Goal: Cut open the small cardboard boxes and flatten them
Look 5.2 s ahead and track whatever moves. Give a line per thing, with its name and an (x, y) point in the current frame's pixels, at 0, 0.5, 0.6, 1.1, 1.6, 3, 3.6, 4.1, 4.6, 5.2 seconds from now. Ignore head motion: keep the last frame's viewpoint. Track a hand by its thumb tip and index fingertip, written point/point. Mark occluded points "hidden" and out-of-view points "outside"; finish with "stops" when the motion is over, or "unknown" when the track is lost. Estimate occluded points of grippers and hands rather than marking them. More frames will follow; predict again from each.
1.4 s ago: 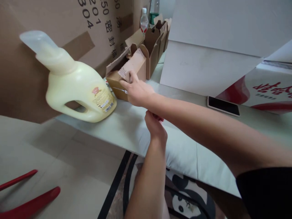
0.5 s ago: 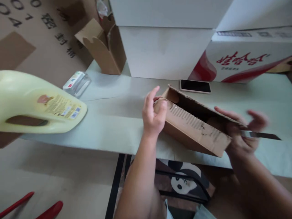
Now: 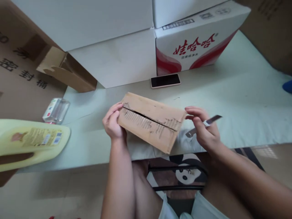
small brown cardboard box with torn flap: (151, 122) (127, 98) (137, 95) (144, 100) (149, 102) (156, 100) (152, 102) (150, 101) (150, 102) (154, 104)
white utility knife: (204, 125) (184, 127) (182, 125) (182, 121) (179, 110) (183, 112) (183, 114) (180, 114) (181, 116) (182, 116)
left hand: (118, 113)/(122, 107) (117, 112)/(124, 109) (125, 110)/(131, 107) (132, 115)/(132, 108) (138, 118)/(132, 104) (122, 108)/(131, 105) (127, 113)/(127, 113) (117, 113)/(127, 111) (123, 114)/(127, 115) (134, 118)/(138, 114)
right hand: (194, 117)/(184, 113) (173, 125)/(160, 117) (171, 123)/(160, 109) (172, 115)/(164, 109) (178, 114)/(174, 114) (176, 113)/(176, 111) (176, 115)/(177, 115) (175, 116)/(174, 115) (171, 119)/(174, 115) (169, 121)/(174, 108)

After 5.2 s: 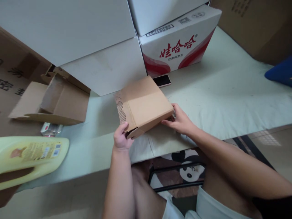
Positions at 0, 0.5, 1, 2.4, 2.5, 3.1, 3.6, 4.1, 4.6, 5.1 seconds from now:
small brown cardboard box with torn flap: (144, 106) (144, 108) (141, 108) (133, 105) (133, 105) (136, 105) (133, 104) (137, 106) stops
white utility knife: (174, 114) (173, 115) (172, 115) (163, 131) (162, 133) (162, 127) (165, 125) (175, 111) (167, 109) (165, 106)
left hand: (127, 121)/(132, 118) (127, 120)/(135, 119) (119, 118)/(129, 116) (122, 120)/(127, 117) (122, 120)/(128, 117) (121, 119)/(127, 112) (113, 120)/(121, 114) (117, 120)/(124, 115) (109, 121)/(118, 116) (112, 121)/(120, 114)
right hand: (162, 121)/(166, 108) (160, 122)/(164, 106) (160, 117)/(163, 108) (157, 118)/(156, 121) (155, 119)/(155, 123) (156, 114)/(156, 117) (159, 111)/(158, 114) (169, 105)/(170, 107) (167, 110)/(162, 107) (169, 111)/(161, 104)

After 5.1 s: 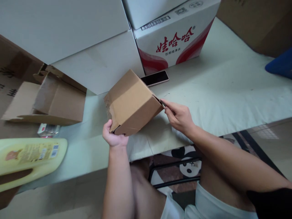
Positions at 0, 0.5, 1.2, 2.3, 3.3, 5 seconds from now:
small brown cardboard box with torn flap: (133, 103) (133, 104) (130, 103) (130, 104) (132, 101) (128, 97)
white utility knife: (162, 103) (162, 104) (161, 104) (165, 112) (164, 110) (174, 105)
left hand: (108, 120)/(116, 113) (109, 120)/(117, 115) (107, 120)/(115, 114) (111, 126)/(121, 124) (127, 120)/(119, 118) (130, 122)/(130, 122)
right hand: (166, 109)/(158, 101) (166, 109)/(158, 102) (165, 109)/(158, 103) (159, 114)/(157, 112) (160, 113)/(160, 110) (164, 111)/(166, 103)

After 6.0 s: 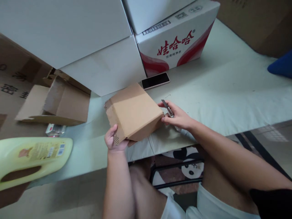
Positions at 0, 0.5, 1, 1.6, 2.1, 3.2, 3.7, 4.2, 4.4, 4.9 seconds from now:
left hand: (116, 124)/(119, 115) (117, 125)/(120, 116) (116, 123)/(120, 115) (119, 123)/(120, 115) (123, 122)/(123, 115) (122, 121)/(124, 115) (120, 120)/(123, 115) stops

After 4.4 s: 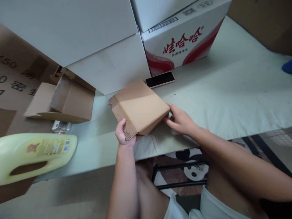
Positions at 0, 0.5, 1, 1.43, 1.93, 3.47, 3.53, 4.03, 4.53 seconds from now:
small brown cardboard box with torn flap: (139, 108) (139, 108) (139, 108) (139, 108) (139, 108) (137, 108) (136, 108) (142, 105) (145, 104)
white utility knife: hidden hidden hidden hidden hidden (171, 111) (171, 111) (177, 110) (177, 110)
left hand: (124, 118)/(127, 113) (124, 118)/(127, 113) (124, 118)/(128, 113) (124, 118)/(128, 114) (124, 119)/(128, 114) (104, 124)/(110, 115) (105, 124)/(112, 114) (120, 120)/(131, 112) unknown
right hand: (165, 119)/(162, 107) (166, 120)/(162, 107) (166, 120)/(162, 107) (166, 120)/(162, 107) (166, 120)/(162, 108) (166, 118)/(164, 106) (165, 118)/(163, 106) (166, 113)/(172, 96) (165, 113)/(175, 93)

